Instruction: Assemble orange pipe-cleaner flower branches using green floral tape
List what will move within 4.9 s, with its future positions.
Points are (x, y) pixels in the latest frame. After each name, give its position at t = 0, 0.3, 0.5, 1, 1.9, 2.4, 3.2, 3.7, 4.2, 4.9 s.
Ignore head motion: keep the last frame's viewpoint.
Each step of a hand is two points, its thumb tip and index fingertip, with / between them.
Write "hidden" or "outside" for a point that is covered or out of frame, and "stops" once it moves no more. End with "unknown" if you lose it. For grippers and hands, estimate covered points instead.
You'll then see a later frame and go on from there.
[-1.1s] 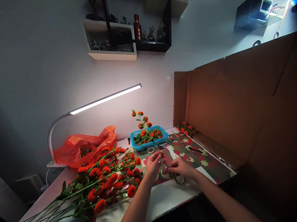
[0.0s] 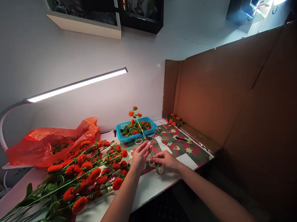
orange pipe-cleaner flower branch: (139, 126) (143, 123) (143, 123) (136, 123) (138, 120) (146, 123) (149, 124) (147, 123) (144, 122) (144, 124)
green floral tape roll: (160, 168) (160, 167) (165, 168) (160, 161) (162, 167) (159, 169) (159, 168) (158, 167) (158, 169) (159, 169)

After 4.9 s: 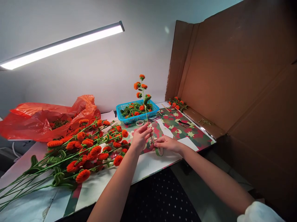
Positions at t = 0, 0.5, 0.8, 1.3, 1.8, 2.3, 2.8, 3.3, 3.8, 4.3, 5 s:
orange pipe-cleaner flower branch: (145, 104) (143, 106) (150, 107) (145, 106) (138, 105) (149, 103) (151, 103) (142, 107) (148, 107) (141, 104) (148, 106)
green floral tape roll: (159, 150) (159, 151) (161, 151) (162, 148) (166, 152) (166, 154) (163, 154) (157, 153) (165, 151) hidden hidden
right hand: (153, 145)/(151, 149) (152, 145)/(152, 149) (153, 147)/(153, 152) (158, 144)/(157, 148) (157, 145)/(156, 148) (156, 148)/(155, 151) (154, 147)/(154, 150) (153, 145)/(156, 151) (159, 146)/(161, 149) (154, 145)/(158, 149) (152, 145)/(152, 151)

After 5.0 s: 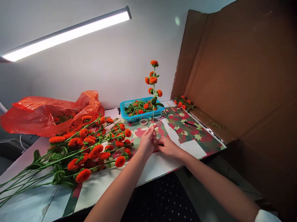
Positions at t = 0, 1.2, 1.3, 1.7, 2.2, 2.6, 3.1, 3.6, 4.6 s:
orange pipe-cleaner flower branch: (154, 104) (150, 95) (140, 88) (148, 122) (151, 179) (138, 204) outside outside outside
left hand: (155, 127)/(157, 126) (149, 128)/(152, 125) (144, 128)/(148, 125) (143, 176)/(146, 173) outside outside/(129, 212) outside outside outside
right hand: (156, 147)/(156, 152) (152, 141)/(153, 128) (153, 141)/(153, 130) (153, 172)/(136, 164) outside/(132, 211) outside outside/(144, 216) outside outside

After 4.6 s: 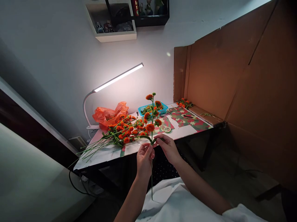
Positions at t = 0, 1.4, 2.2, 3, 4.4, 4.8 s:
orange pipe-cleaner flower branch: (152, 141) (153, 142) (152, 138) (154, 138) (149, 126) (156, 125)
green floral tape roll: (167, 129) (167, 129) (167, 129) (167, 129) (161, 126) hidden
left hand: (152, 145)/(149, 145) (152, 147)/(150, 149) (146, 145)/(140, 136) (151, 143)/(148, 139) (151, 128)/(152, 131) (158, 127)/(158, 129)
right hand: (156, 139)/(154, 138) (153, 146)/(155, 148) (156, 148)/(152, 150) (156, 147)/(153, 153) (159, 127)/(159, 129) (159, 127)/(158, 127)

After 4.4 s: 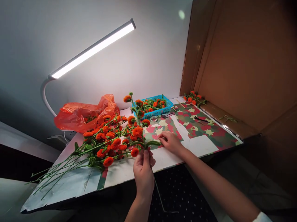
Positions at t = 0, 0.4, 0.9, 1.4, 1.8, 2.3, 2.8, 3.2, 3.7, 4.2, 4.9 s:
orange pipe-cleaner flower branch: (145, 145) (157, 140) (159, 139) (159, 141) (161, 142) (163, 141) (161, 140) (162, 139) (163, 142) (163, 139) (166, 140)
green floral tape roll: (164, 139) hidden hidden hidden hidden (170, 151) (169, 149) (169, 148) hidden hidden (172, 152)
left hand: (147, 151)/(150, 152) (159, 145)/(159, 146) (161, 145)/(158, 143) (159, 144)/(159, 147) (160, 145)/(160, 148) (162, 144)/(162, 147) (159, 143)/(159, 144) (162, 144)/(161, 145) (163, 147)/(164, 154) (164, 146)/(165, 151) (165, 145)/(167, 153)
right hand: (160, 138)/(160, 140) (162, 143)/(159, 141) (161, 143)/(160, 144) (160, 145)/(159, 145) (161, 146)/(162, 148) (163, 146)/(159, 146) (161, 144)/(162, 145) (161, 144)/(163, 144) (164, 147)/(163, 149) (163, 145)/(167, 148) (166, 145)/(163, 146)

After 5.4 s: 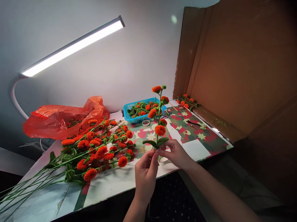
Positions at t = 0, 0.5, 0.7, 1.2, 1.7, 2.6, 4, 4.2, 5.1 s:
green floral tape roll: (162, 158) (165, 161) (166, 162) (165, 161) (163, 166) (162, 165) (158, 163) (164, 160) (161, 160)
left hand: (158, 155)/(158, 157) (156, 156)/(159, 162) (156, 156)/(159, 161) (158, 155)/(160, 162) (158, 161)/(162, 168) (158, 162)/(162, 167) (160, 164)/(163, 168) (158, 163)/(159, 164) (157, 162)/(159, 168)
right hand: (154, 151)/(157, 154) (158, 153)/(159, 159) (156, 154)/(156, 157) (157, 154)/(160, 157) (159, 157)/(156, 160) (159, 154)/(156, 154) (160, 158)/(159, 159) (155, 155)/(158, 157) (155, 155)/(155, 160)

